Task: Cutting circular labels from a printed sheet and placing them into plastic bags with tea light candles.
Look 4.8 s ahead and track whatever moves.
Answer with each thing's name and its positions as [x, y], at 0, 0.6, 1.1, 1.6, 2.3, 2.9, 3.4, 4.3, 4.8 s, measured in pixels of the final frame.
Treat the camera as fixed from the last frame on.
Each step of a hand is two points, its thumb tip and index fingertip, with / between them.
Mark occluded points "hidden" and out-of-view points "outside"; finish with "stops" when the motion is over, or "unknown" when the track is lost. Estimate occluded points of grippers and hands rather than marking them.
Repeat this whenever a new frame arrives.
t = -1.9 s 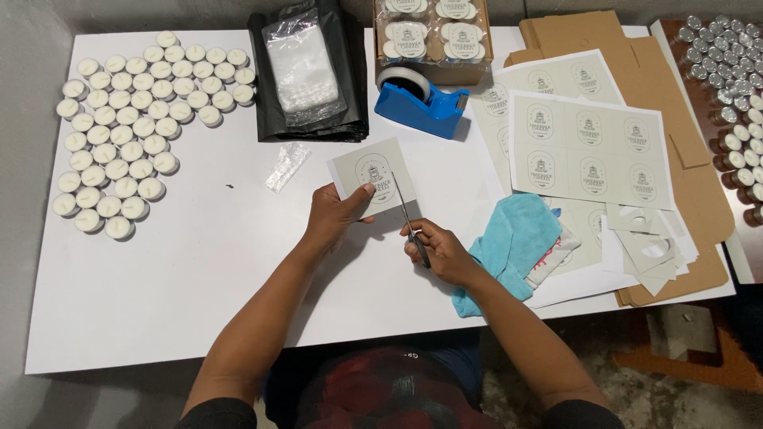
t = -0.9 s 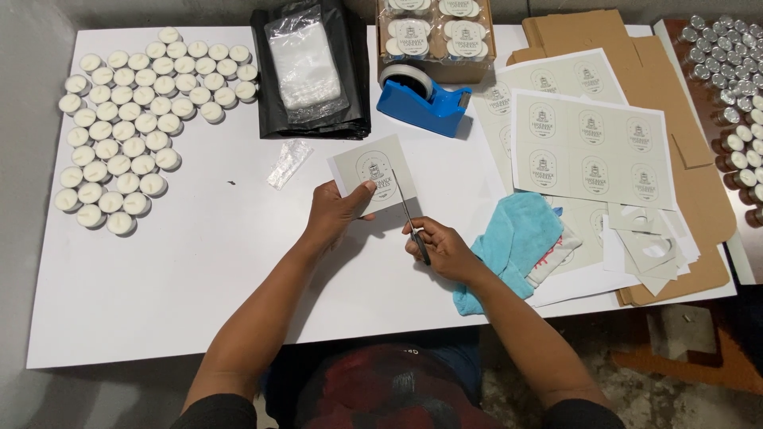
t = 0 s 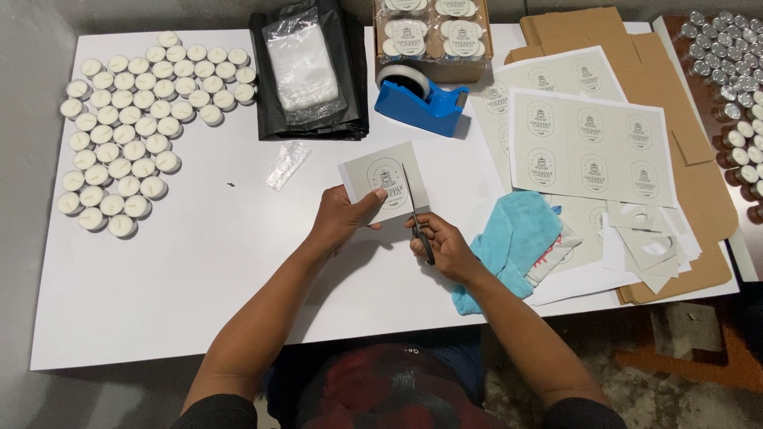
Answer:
printed label paper piece: [384, 182] [383, 184] [383, 184] [381, 184] [380, 184] [387, 189] [395, 195] stops
left hand: [386, 189]/[384, 188] [386, 190]/[383, 188] [384, 191]/[382, 188] [383, 191]/[381, 187] [383, 190]/[381, 188] [389, 197]/[386, 196] [398, 204]/[395, 202] [394, 205]/[392, 201] [392, 205]/[390, 201]
right hand: [410, 242]/[406, 226] [410, 241]/[407, 225] [411, 241]/[407, 227] [408, 243]/[406, 228] [407, 244]/[405, 227] [410, 242]/[410, 222] [415, 236]/[429, 199] [414, 239]/[429, 212] [414, 239]/[430, 216]

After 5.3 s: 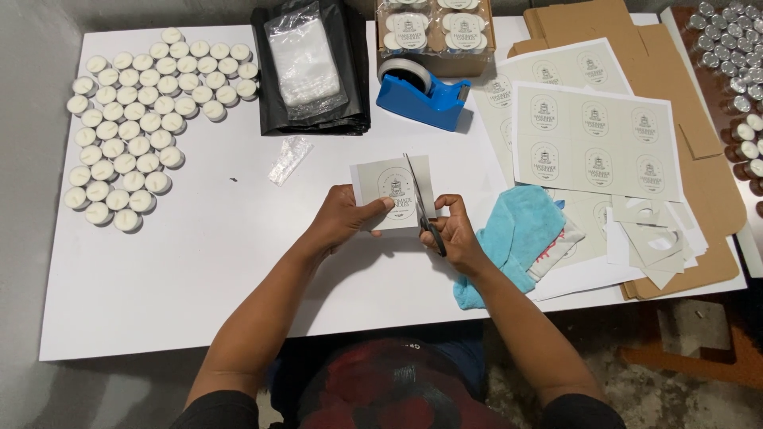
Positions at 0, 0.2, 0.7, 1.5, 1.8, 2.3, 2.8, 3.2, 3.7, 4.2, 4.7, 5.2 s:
printed label paper piece: [395, 192] [398, 190] [395, 192] [388, 193] [397, 190] [397, 190] [390, 192] [384, 194] [381, 195] stops
left hand: [394, 201]/[394, 195] [401, 200]/[400, 194] [395, 201]/[394, 193] [384, 204]/[385, 196] [395, 201]/[394, 192] [392, 202]/[393, 192] [386, 203]/[387, 194] [381, 206]/[381, 196] [379, 205]/[378, 198] [374, 211]/[374, 203] stops

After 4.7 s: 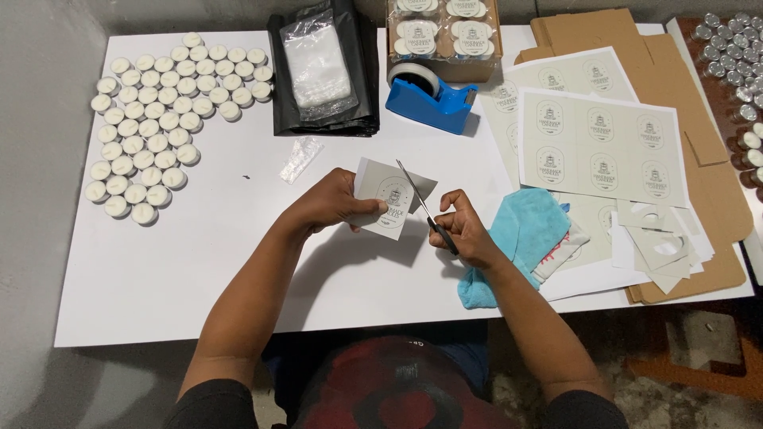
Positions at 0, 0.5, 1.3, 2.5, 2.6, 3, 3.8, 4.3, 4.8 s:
printed label paper piece: [392, 198] [390, 199] [393, 187] [399, 185] [399, 184] [396, 183] [391, 184] stops
left hand: [385, 209]/[384, 202] [382, 210]/[382, 205] [391, 193]/[382, 187] [391, 191]/[387, 193] [389, 192]/[384, 192] [385, 190]/[380, 191] [384, 191]/[378, 193] [382, 191]/[376, 192] [376, 193]/[370, 193]

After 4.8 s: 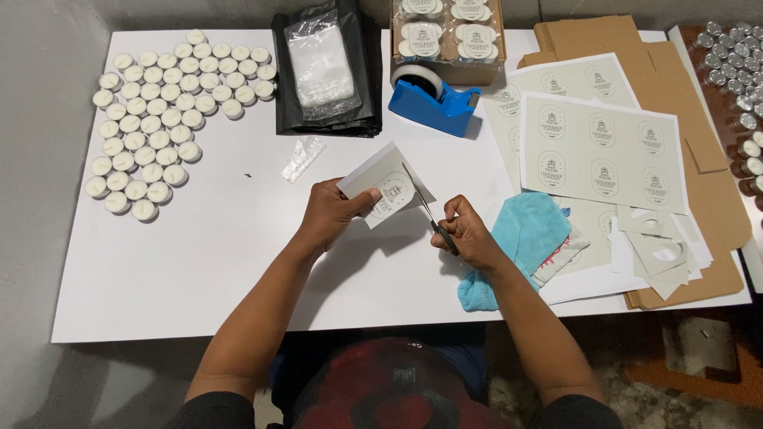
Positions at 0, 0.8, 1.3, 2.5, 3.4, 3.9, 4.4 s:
left hand: [378, 194]/[372, 194] [387, 198]/[380, 195] [383, 201]/[378, 196] [376, 201]/[371, 194] [390, 190]/[390, 197] [391, 197]/[389, 204] [392, 198]/[390, 206]

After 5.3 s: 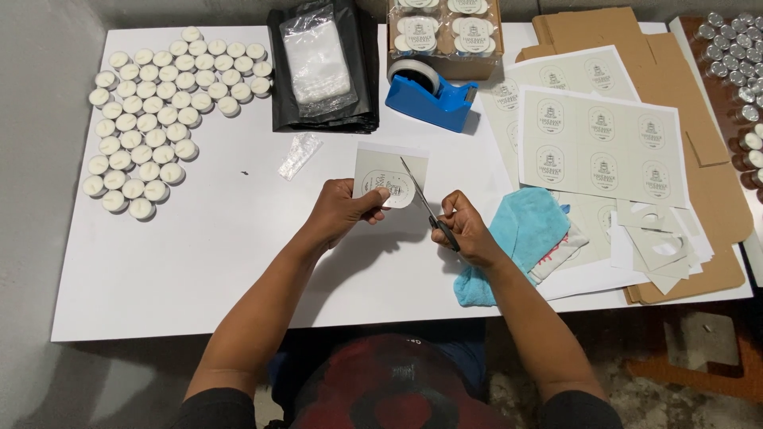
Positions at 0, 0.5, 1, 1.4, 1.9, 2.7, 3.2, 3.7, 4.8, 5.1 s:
left hand: [386, 195]/[383, 200] [383, 195]/[381, 199] [379, 196]/[377, 199] [387, 186]/[388, 194] [398, 193]/[397, 200] [394, 197]/[392, 203] [387, 199]/[386, 203] [385, 200]/[383, 200] [386, 176]/[389, 186] [393, 178]/[393, 186]

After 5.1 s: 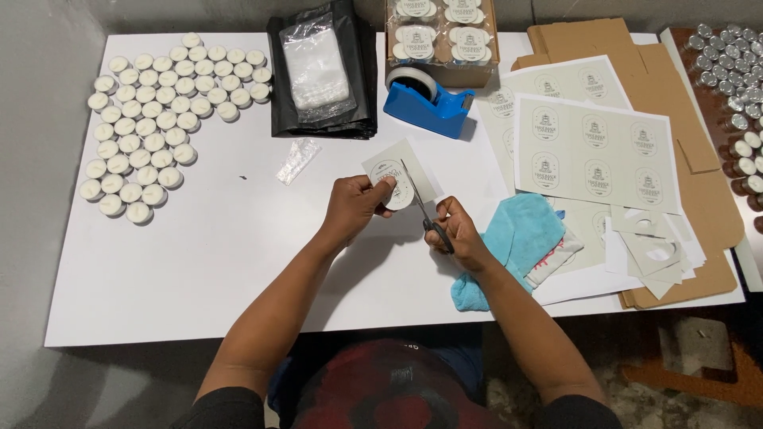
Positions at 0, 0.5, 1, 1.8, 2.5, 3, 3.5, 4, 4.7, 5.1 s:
printed label paper piece: [398, 176] [400, 177] [399, 176] [399, 176] [399, 176] [408, 183] [411, 185] stops
left hand: [391, 183]/[390, 191] [393, 182]/[392, 189] [391, 181]/[390, 188] [393, 180]/[392, 187] [393, 180]/[392, 187] [403, 187]/[403, 192] stops

